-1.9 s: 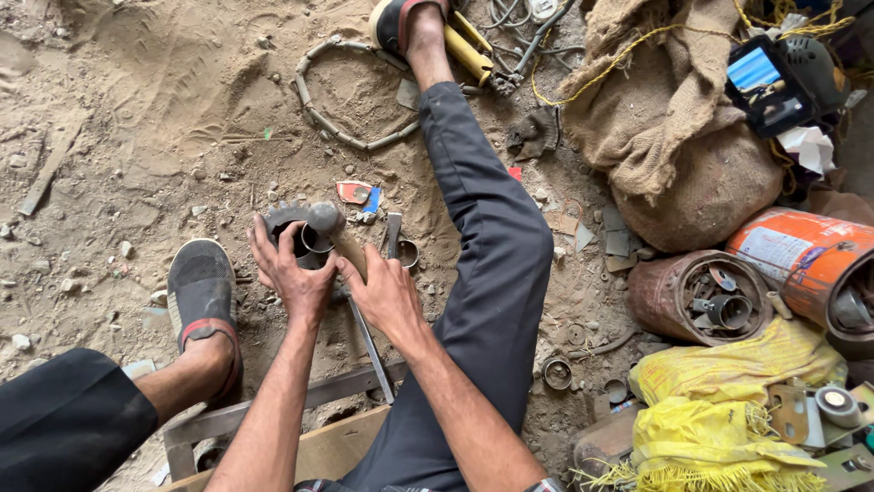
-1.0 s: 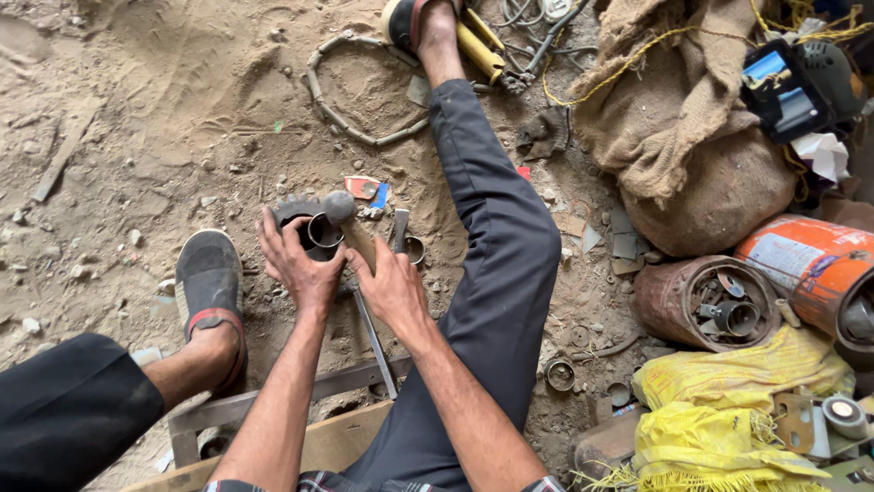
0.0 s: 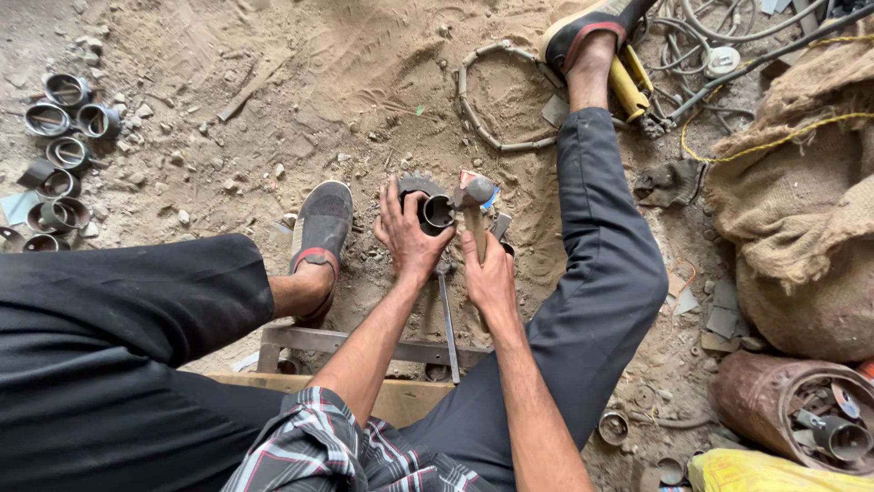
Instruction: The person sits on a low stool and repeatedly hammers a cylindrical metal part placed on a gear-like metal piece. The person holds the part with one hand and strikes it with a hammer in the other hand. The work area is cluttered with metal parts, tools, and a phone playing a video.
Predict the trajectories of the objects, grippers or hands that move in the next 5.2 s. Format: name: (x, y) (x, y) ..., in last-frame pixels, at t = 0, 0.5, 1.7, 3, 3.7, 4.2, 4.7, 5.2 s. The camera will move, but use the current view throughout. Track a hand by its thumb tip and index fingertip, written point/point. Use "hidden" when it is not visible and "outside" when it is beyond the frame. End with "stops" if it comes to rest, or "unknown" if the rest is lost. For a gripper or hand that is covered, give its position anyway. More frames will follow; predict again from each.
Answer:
hammer with wooden handle: (474, 220) (459, 221) (454, 219) (457, 216) (458, 215) (453, 219) (448, 220) (457, 216)
right hand: (466, 231)/(470, 250) (452, 236)/(469, 229) (446, 232)/(461, 240) (447, 231)/(462, 235) (449, 229)/(465, 235) (443, 233)/(458, 239) (441, 236)/(459, 240) (453, 234)/(467, 232)

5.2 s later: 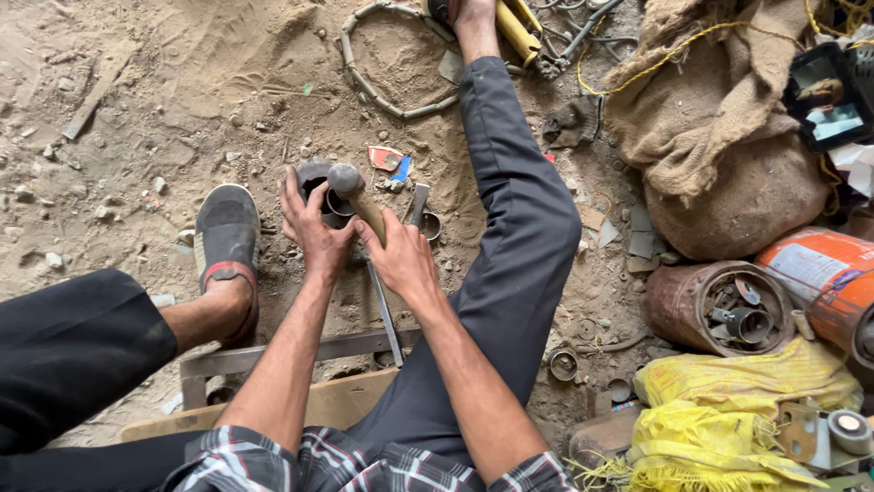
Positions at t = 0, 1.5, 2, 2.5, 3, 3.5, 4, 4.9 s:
hammer with wooden handle: (365, 206) (391, 210) (373, 214) (374, 215) (406, 214) (383, 215) (369, 216) (369, 216)
left hand: (364, 221)/(334, 189) (351, 192)/(325, 174) (358, 218)/(340, 178) (357, 222)/(341, 179) (366, 227)/(345, 186) (369, 221)/(342, 182) (356, 219)/(334, 182) (358, 221)/(334, 184)
right hand: (363, 226)/(381, 219) (384, 225)/(392, 222) (368, 231)/(387, 239) (368, 231)/(381, 237) (389, 220)/(400, 220) (376, 230)/(388, 206) (365, 237)/(379, 205) (365, 234)/(379, 204)

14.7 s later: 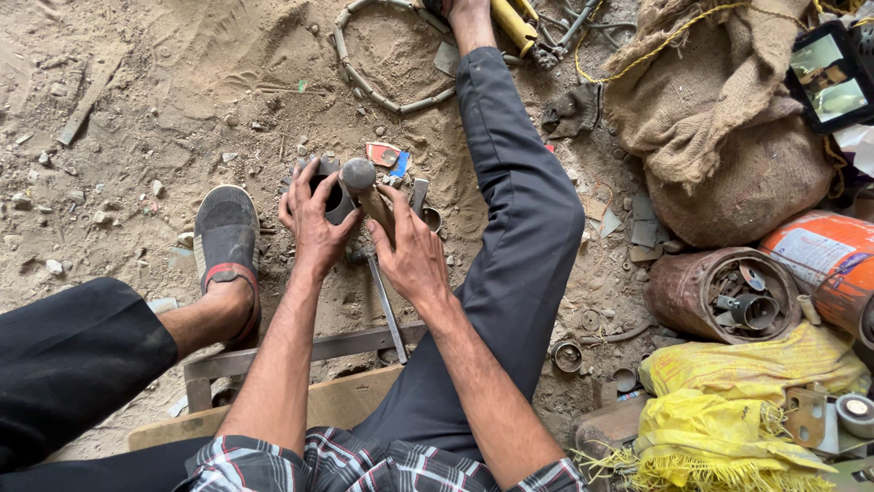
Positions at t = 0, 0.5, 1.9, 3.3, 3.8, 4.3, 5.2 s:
hammer with wooden handle: (371, 204) (375, 201) (369, 202) (368, 205) (369, 205) (394, 201) (412, 198)
short metal cylinder: (336, 198) (337, 196) (334, 199) (332, 201) (333, 202) (346, 198) (331, 170)
left hand: (364, 216)/(340, 175) (366, 215)/(341, 176) (359, 212)/(336, 175) (355, 206)/(337, 177) (362, 208)/(334, 172) (361, 217)/(340, 176) (361, 188)/(323, 152)
right hand: (371, 222)/(382, 185) (374, 220)/(384, 181) (372, 230)/(375, 184) (370, 231)/(373, 186) (369, 232)/(373, 186) (382, 220)/(400, 181) (407, 211)/(437, 183)

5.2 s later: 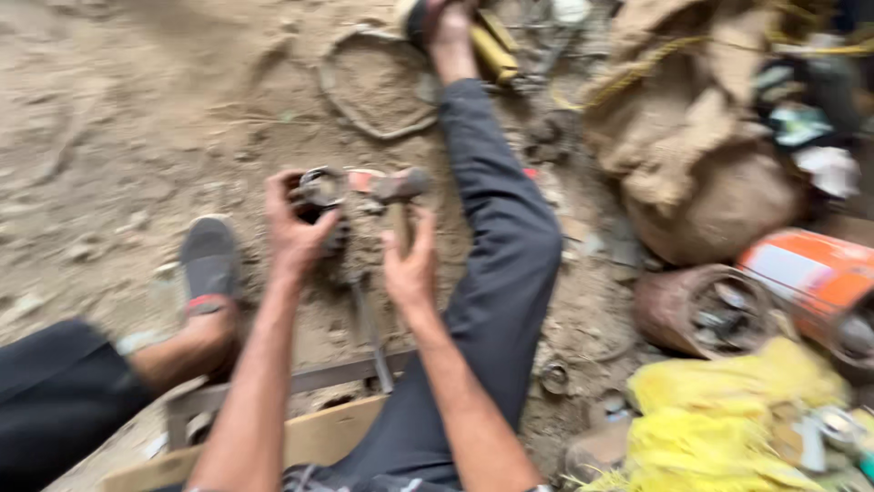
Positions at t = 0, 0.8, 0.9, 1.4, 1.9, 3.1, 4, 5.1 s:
hammer with wooden handle: (400, 216) (374, 225) (374, 223) (393, 272) (351, 236) (339, 237) stops
short metal cylinder: (320, 190) (331, 206) (332, 207) (358, 263) (317, 222) (315, 222) (310, 220) (306, 220)
left hand: (349, 207)/(312, 173) (350, 221)/(332, 189) (350, 220)/(332, 189) (381, 278)/(354, 249) (341, 240)/(317, 205) (342, 238)/(314, 201) (334, 235)/(310, 196) (340, 239)/(312, 201)
right hand: (395, 228)/(424, 201) (371, 246)/(377, 207) (373, 247)/(378, 207) (389, 294)/(395, 258) (343, 255)/(351, 220) (335, 254)/(339, 224) (336, 259)/(334, 215) (333, 254)/(335, 213)

